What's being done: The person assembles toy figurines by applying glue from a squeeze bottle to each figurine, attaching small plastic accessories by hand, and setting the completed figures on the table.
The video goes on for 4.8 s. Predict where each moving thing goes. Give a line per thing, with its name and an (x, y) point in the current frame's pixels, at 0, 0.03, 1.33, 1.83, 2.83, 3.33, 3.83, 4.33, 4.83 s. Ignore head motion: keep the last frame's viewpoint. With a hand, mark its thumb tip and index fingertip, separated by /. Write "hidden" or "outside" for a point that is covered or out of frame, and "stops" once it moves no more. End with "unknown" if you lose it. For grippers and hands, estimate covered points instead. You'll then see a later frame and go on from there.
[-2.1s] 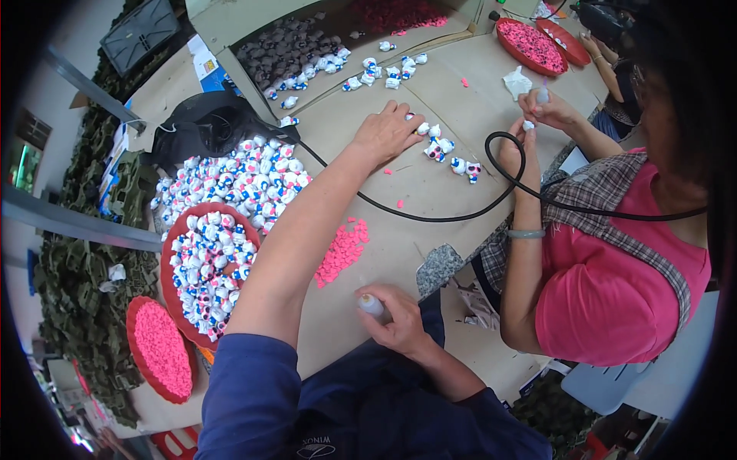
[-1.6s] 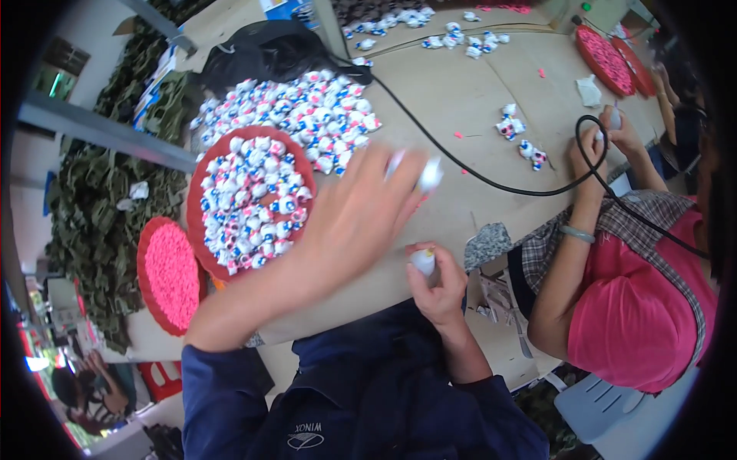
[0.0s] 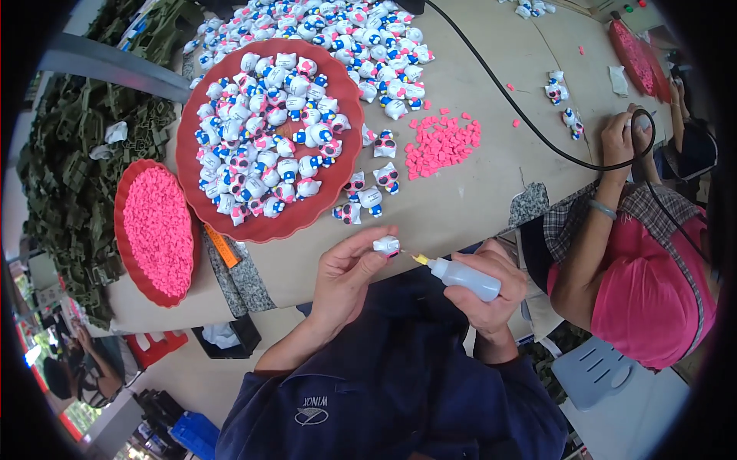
glue squeeze bottle with yellow tip: (464, 277) (462, 277) (467, 270) (419, 210) (413, 210) stops
white cat figurine: (387, 245) (387, 245) (383, 245) (377, 250) (383, 253) (393, 258) (399, 264) (398, 262) hidden
small pink plastic bow: hidden hidden hidden hidden (451, 204) (431, 246) (408, 266) (403, 267) hidden
left hand: (379, 258)/(383, 229) (380, 258)/(384, 229) (378, 257)/(380, 229) (366, 257)/(375, 230) (367, 255)/(383, 231) (390, 271)/(390, 242) (403, 281)/(392, 254) (399, 273)/(399, 247) (342, 231)/(323, 203)
right hand: (439, 287)/(458, 255) (437, 287)/(455, 254) (440, 279)/(455, 250) (415, 221)/(425, 195) (456, 211)/(461, 202) (437, 248)/(440, 237) (418, 266)/(419, 255) (413, 269)/(415, 257) (422, 241)/(435, 222)

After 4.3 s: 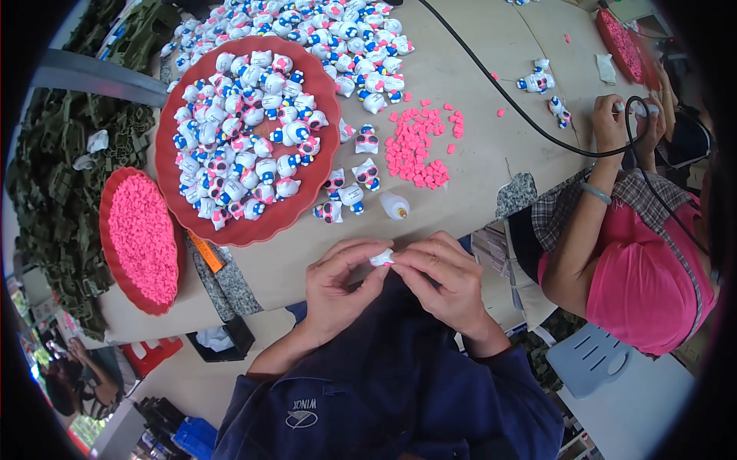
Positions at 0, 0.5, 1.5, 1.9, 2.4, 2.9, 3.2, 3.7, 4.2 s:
glue squeeze bottle with yellow tip: (394, 206) (394, 206) (431, 266) (428, 267) (448, 255) (392, 213) stops
white cat figurine: (329, 212) (329, 212) (362, 240) (362, 240) (361, 242) (358, 256) (370, 256) (376, 256) (389, 260)
small pink plastic bow: hidden hidden hidden hidden hidden hidden hidden (441, 173) (398, 254)
left hand: (384, 270)/(383, 244) (322, 230)/(301, 203) (366, 258)/(361, 226) (365, 256)/(360, 228) (366, 258)/(357, 230) (364, 271)/(356, 244) (375, 272)/(368, 244) (382, 272)/(374, 242) (392, 277)/(385, 247)
right hand: (398, 266)/(399, 254) (406, 236)/(419, 217) (413, 277)/(423, 244) (414, 277)/(423, 248) (425, 269)/(436, 238) (407, 220)/(417, 201) (455, 186)/(457, 179) (449, 187)/(454, 178) (410, 264)/(410, 253)

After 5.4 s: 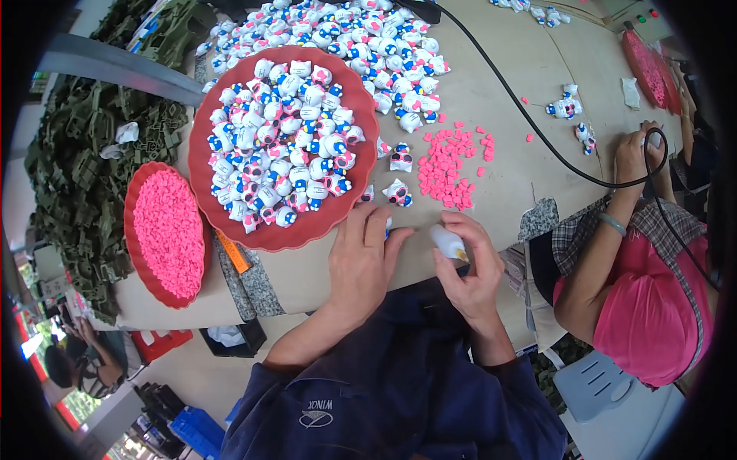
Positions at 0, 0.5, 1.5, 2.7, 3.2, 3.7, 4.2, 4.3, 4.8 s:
glue squeeze bottle with yellow tip: (449, 243) (468, 279) (472, 276) (415, 225) (415, 225) (415, 225) (415, 225) (415, 225) (469, 246)
white cat figurine: (386, 225) (395, 251) (392, 249) (404, 266) (409, 274) (404, 266) (401, 273) (367, 252) hidden
small pink plastic bow: hidden hidden hidden (426, 256) (417, 279) (410, 272) (406, 280) (372, 260) hidden
left hand: (399, 229)/(388, 203) (386, 260)/(391, 237) (385, 259)/(390, 235) (405, 283)/(397, 256) (404, 288)/(404, 266) (402, 281)/(404, 253) (396, 279)/(395, 258) (371, 261)/(365, 243) (404, 202)/(390, 179)
right hand: (433, 249)/(447, 226) (445, 294)/(461, 258) (450, 285)/(463, 254) (435, 268)/(433, 255) (422, 280)/(425, 263) (419, 275)/(421, 264) (414, 280)/(423, 270) (419, 273)/(433, 258) (448, 252)/(466, 231)

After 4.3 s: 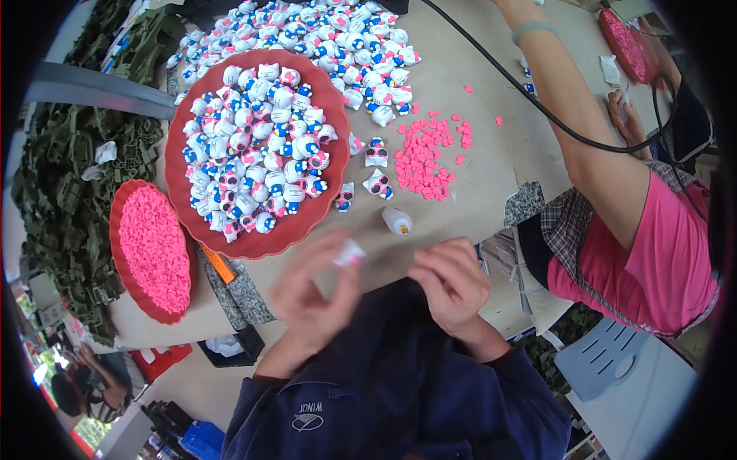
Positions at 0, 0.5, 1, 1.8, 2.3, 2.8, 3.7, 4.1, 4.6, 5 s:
glue squeeze bottle with yellow tip: (397, 221) (453, 237) (453, 270) (452, 266) (467, 247) (397, 220) stops
white cat figurine: (378, 184) (382, 182) (382, 235) (379, 234) (382, 243) (373, 262) (391, 261) (397, 267) (397, 263) (393, 272)
small pink plastic bow: hidden hidden hidden hidden hidden hidden (411, 266) (405, 269) (404, 269) (398, 277)
left hand: (354, 261)/(345, 243) (384, 199)/(368, 177) (389, 250)/(382, 222) (387, 249)/(379, 222) (394, 261)/(385, 230) (378, 276)/(368, 251) (396, 278)/(389, 251) (397, 280)/(393, 256) (399, 279)/(397, 254) (391, 284)/(392, 260)
right hand: (405, 269)/(417, 252) (432, 246)/(449, 223) (429, 283)/(448, 246) (432, 277)/(444, 250) (445, 263)/(458, 234) (434, 220)/(443, 206) (415, 273)/(410, 258) (411, 272)/(411, 267) (411, 270)/(417, 260) (404, 278)/(410, 269)

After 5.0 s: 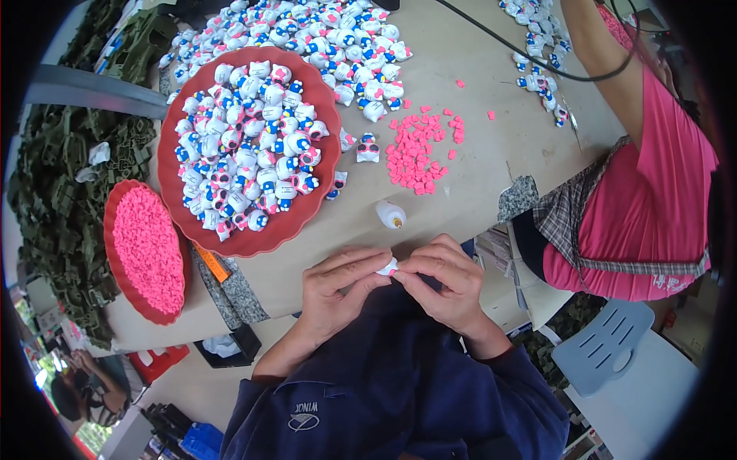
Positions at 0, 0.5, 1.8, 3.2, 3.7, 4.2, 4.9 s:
glue squeeze bottle with yellow tip: (390, 215) (390, 215) (437, 232) (439, 264) (421, 230) (391, 213) (391, 213)
white cat figurine: (337, 184) (337, 184) (367, 207) (363, 237) (357, 252) (368, 258) (391, 261)
small pink plastic bow: hidden hidden hidden hidden hidden (444, 170) (398, 250)
left hand: (385, 279)/(386, 255) (310, 215)/(307, 189) (375, 218)/(370, 198) (378, 253)/(366, 224) (369, 266)/(357, 236) (371, 273)/(365, 241) (397, 274)/(388, 250)
right hand: (399, 273)/(404, 265) (397, 240)/(414, 217) (420, 242)/(431, 214) (422, 275)/(431, 241) (411, 239)/(419, 210) (454, 183)/(457, 169) (411, 261)/(407, 246)

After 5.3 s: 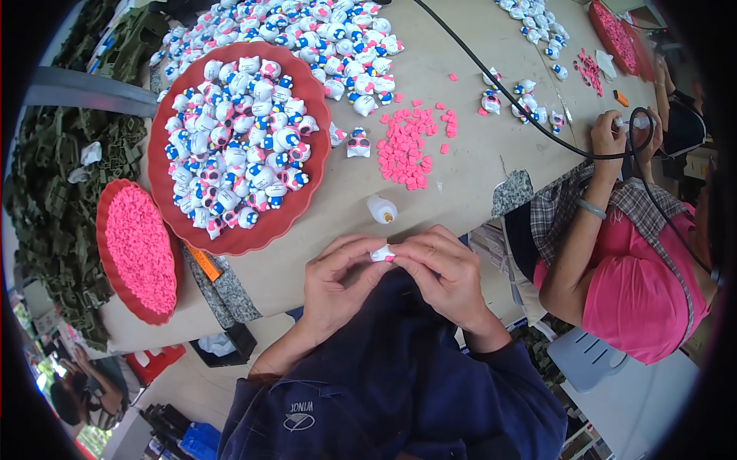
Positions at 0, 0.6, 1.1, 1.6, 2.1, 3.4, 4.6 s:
glue squeeze bottle with yellow tip: (381, 209) (381, 209) (445, 230) (421, 208) (430, 214) (440, 259) (380, 208)
white cat figurine: (358, 144) (358, 144) (353, 158) (395, 216) (392, 222) (369, 233) (347, 252)
left hand: (384, 266)/(381, 239) (314, 208)/(301, 180) (364, 174)/(363, 152) (378, 228)/(371, 199) (393, 233)/(393, 200) (371, 251)/(365, 217) (351, 268)/(343, 235)
right hand: (399, 261)/(399, 249) (392, 227)/(406, 199) (428, 238)/(447, 210) (406, 218)/(420, 185) (423, 224)/(427, 192) (416, 269)/(428, 235) (383, 223)/(392, 198)

